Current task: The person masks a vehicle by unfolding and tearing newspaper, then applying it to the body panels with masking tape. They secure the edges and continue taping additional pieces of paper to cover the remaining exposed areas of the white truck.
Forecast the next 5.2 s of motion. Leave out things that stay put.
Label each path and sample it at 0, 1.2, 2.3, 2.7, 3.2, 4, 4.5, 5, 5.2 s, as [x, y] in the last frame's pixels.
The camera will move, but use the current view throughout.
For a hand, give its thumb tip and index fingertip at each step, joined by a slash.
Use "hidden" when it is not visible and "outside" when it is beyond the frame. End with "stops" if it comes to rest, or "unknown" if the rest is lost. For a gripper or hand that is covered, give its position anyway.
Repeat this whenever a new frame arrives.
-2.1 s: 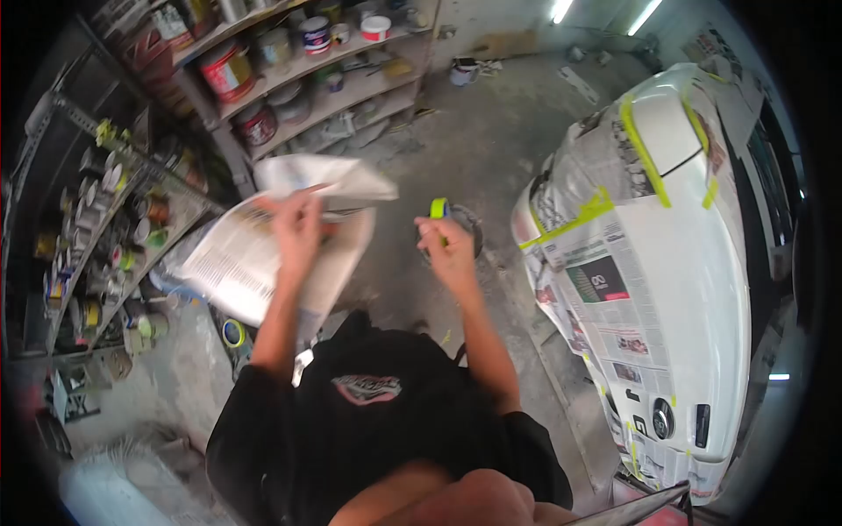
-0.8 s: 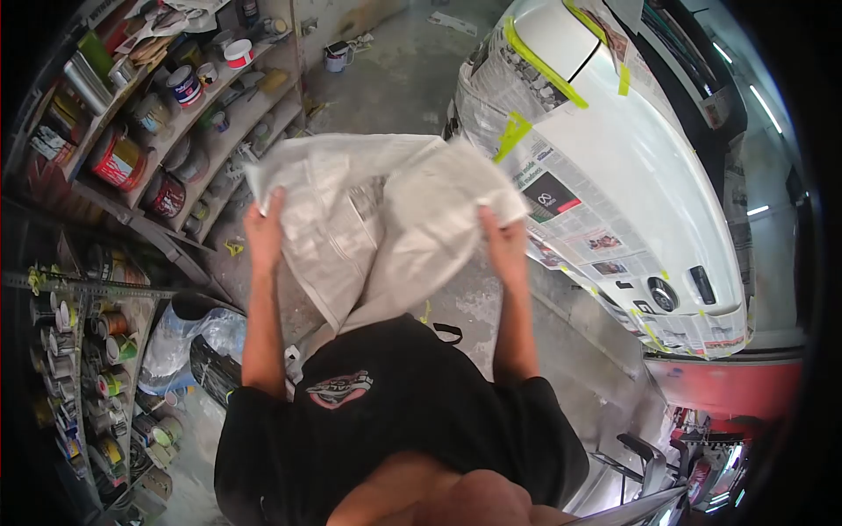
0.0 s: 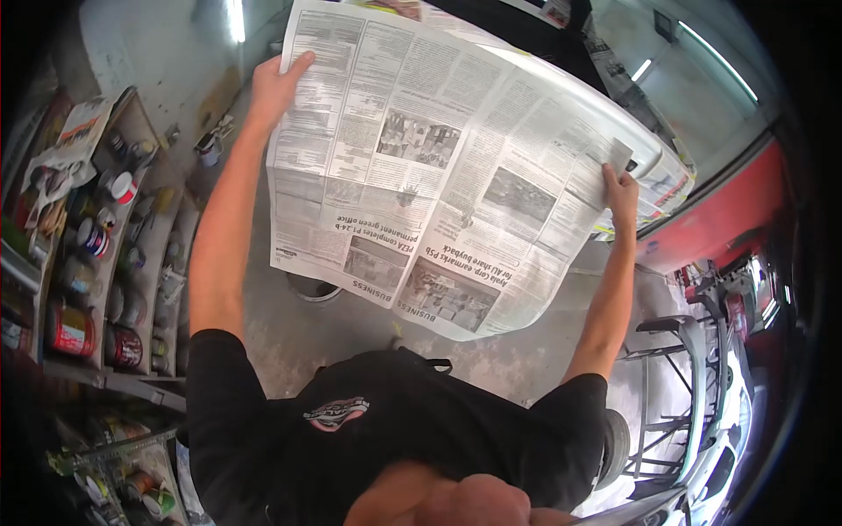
newspaper sheet: [441, 178] [417, 189] [466, 247] [405, 171] [393, 200] [377, 215] [407, 257] [431, 269] [430, 275]
left hand: [311, 54]/[312, 61] [260, 82]/[255, 78] [317, 237]/[316, 224] [335, 247]/[336, 238] [329, 253]/[330, 247] [275, 236]/[246, 206] [300, 244]/[311, 229] [319, 274]/[314, 269] [313, 265]/[301, 264]
right hand: [606, 165]/[602, 172] [644, 188]/[646, 202] [699, 107]/[703, 101] outside outside outside [659, 58]/[645, 56] [663, 160]/[647, 152] [655, 235]/[642, 227]

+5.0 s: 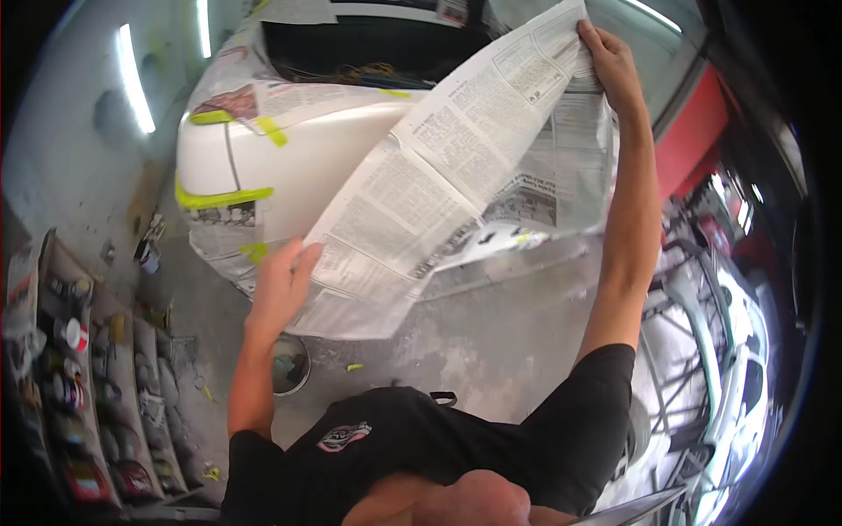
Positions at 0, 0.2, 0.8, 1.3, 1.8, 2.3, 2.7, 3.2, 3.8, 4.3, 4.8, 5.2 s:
newspaper sheet: [447, 184] [446, 203] [533, 279] [551, 350] [477, 341] [479, 277] [454, 263] [518, 284] [585, 310] [553, 292] [467, 223] [407, 206]
torn newspaper half: hidden hidden hidden hidden hidden [592, 434] outside outside outside outside stops
roll of yellow-green masking tape: hidden hidden hidden hidden hidden hidden hidden hidden hidden hidden [531, 230] [481, 190]
left hand: [319, 251]/[310, 252] [311, 233]/[296, 240] [424, 232]/[394, 227] [488, 304]/[465, 293] [502, 301]/[485, 290] [482, 166]/[478, 158] [481, 67]/[484, 63] [595, 139]/[598, 138] [636, 238]/[624, 221] [577, 217]/[562, 208] [470, 146]/[459, 144] [339, 309]/[335, 306]
right hand: [580, 26]/[568, 35] [610, 98]/[597, 107] [643, 289]/[631, 281] [637, 357]/[625, 352] [608, 389]/[601, 383] [600, 471]/[597, 465] outside outside outside outside/[547, 520] [499, 238]/[505, 218] [431, 199]/[465, 172]

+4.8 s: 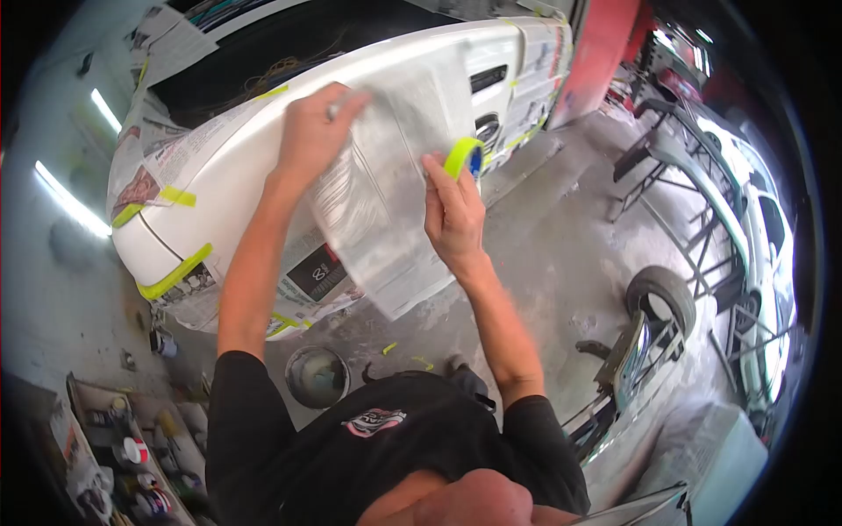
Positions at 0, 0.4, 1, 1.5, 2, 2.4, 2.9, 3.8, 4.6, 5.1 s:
newspaper sheet: [392, 184] [344, 187] [367, 180] [344, 200] [358, 186] [362, 181] [363, 187] [355, 186] [345, 197] [345, 199]
roll of yellow-green masking tape: [464, 159] [405, 138] [391, 157] [401, 148] [394, 131] [304, 127] [306, 114] [304, 123] [297, 133] [283, 132]
left hand: [357, 104]/[348, 107] [330, 313]/[328, 310] [329, 167]/[274, 144] [297, 211]/[280, 205] [360, 185]/[338, 159] [355, 182]/[323, 164] [328, 135]/[291, 129] [300, 160]/[294, 156] [248, 231]/[250, 232] [239, 230]/[240, 239]
right hand: [434, 182]/[428, 160] [358, 172]/[379, 128] [377, 195]/[362, 172] [383, 180]/[371, 162] [382, 167]/[361, 161] [320, 146]/[298, 134] [318, 146]/[306, 137] [319, 157]/[315, 144] [312, 162]/[319, 142] [306, 153]/[303, 145]

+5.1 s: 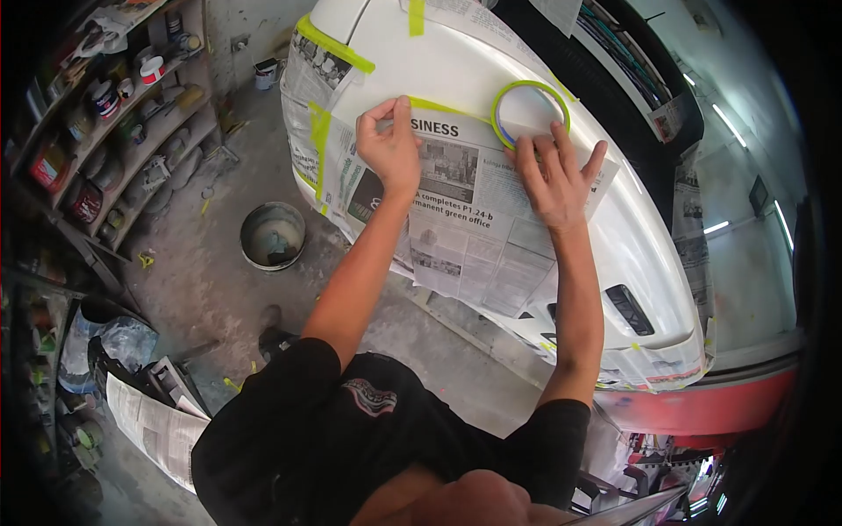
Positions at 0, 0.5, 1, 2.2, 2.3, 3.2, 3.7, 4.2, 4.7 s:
newspaper sheet: [476, 210] [498, 228] [512, 228] [516, 220] [509, 222] [522, 220] [547, 242] [541, 240] [533, 241]
roll of yellow-green masking tape: [530, 116] [530, 115] [681, 214] [708, 213] [716, 213] [670, 175] [709, 200] [719, 205] [764, 324]
left hand: [404, 100]/[393, 106] [496, 162]/[426, 104] [524, 174]/[434, 104] [557, 203]/[521, 126] [570, 230]/[564, 159] [603, 257]/[622, 192] [625, 178]/[626, 154] [623, 166]/[617, 154] [615, 195]/[625, 168]
right hand: [514, 150]/[523, 143] [515, 150]/[532, 148] [656, 222]/[679, 246] [684, 212]/[701, 230] [690, 212]/[707, 229] [650, 169]/[662, 172] [679, 204]/[697, 207] [683, 202]/[701, 221] [769, 320]/[763, 305]

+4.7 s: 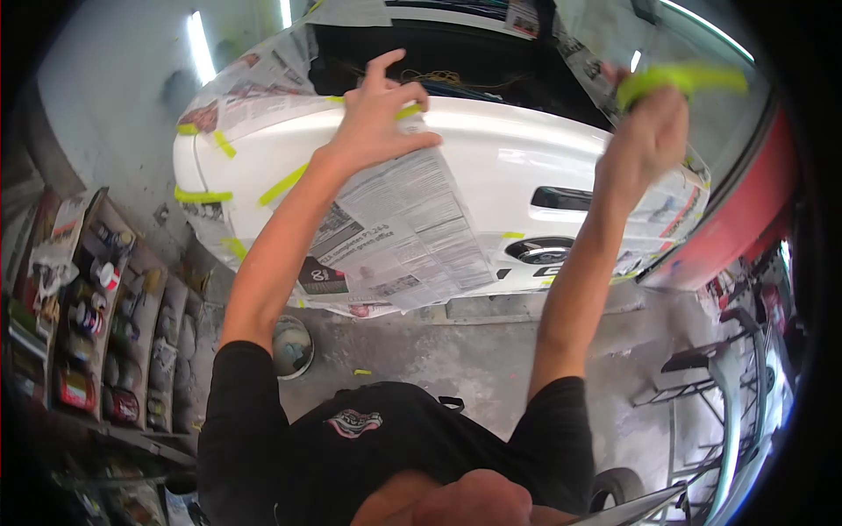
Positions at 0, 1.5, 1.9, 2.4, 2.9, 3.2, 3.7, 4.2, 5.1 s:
newspaper sheet: [395, 226] [322, 233] [264, 295] [227, 253] [235, 217] [227, 199] [230, 218] [226, 215] [222, 226]
roll of yellow-green masking tape: [654, 89] [380, 352] [317, 333] [212, 292] [226, 197] [245, 164] [196, 230] [191, 213] [179, 235]
left hand: [430, 138]/[419, 112] [167, 422]/[193, 438] [117, 382]/[135, 364] [234, 266]/[234, 252] [231, 257]/[236, 255] [234, 270]/[238, 261] [247, 255]/[260, 256] [242, 245]/[255, 247] [241, 245]/[253, 243]
right hand: [652, 79]/[636, 76] [386, 181]/[382, 174] [261, 385]/[291, 363] [186, 124]/[180, 120] [183, 129]/[188, 124] [179, 109]/[186, 103] [179, 140]/[175, 136] [163, 139]/[162, 135] [163, 146]/[160, 144]

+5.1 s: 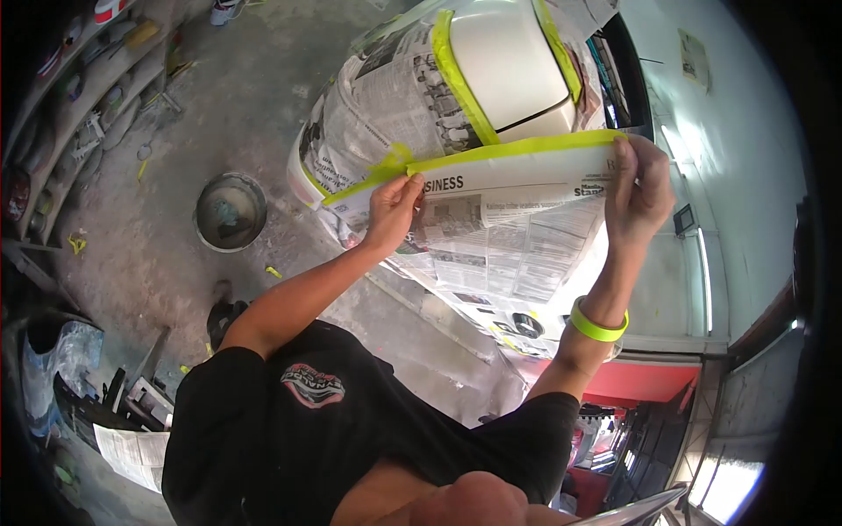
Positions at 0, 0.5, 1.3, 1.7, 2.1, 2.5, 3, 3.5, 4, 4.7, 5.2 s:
newspaper sheet: [507, 217] [516, 209] [534, 213] [527, 201] [528, 195] [542, 190] [533, 199] [520, 197] [529, 194] [557, 223] [566, 244]
roll of yellow-green masking tape: [599, 320] [607, 306] [611, 307] [610, 288] [609, 278] [609, 276] [610, 276] [608, 275] [610, 278] [606, 272] [488, 376]
left hand: [420, 179]/[429, 189] [422, 176]/[428, 189] [423, 175]/[421, 200] [422, 175]/[422, 201] [422, 175]/[427, 192] [466, 207]/[453, 204] [429, 209]/[419, 185] [422, 173]/[422, 180] [409, 173]/[396, 177] [570, 195]/[588, 125] [580, 185]/[610, 115]
right hand: [617, 139]/[626, 141] [612, 119]/[621, 121] [614, 129]/[624, 131] [609, 104]/[615, 105] [601, 95]/[607, 98] [599, 96]/[605, 98] [602, 97]/[609, 101] [601, 95]/[606, 96] [603, 97]/[611, 102] [594, 91]/[610, 100] [582, 304]/[579, 305]

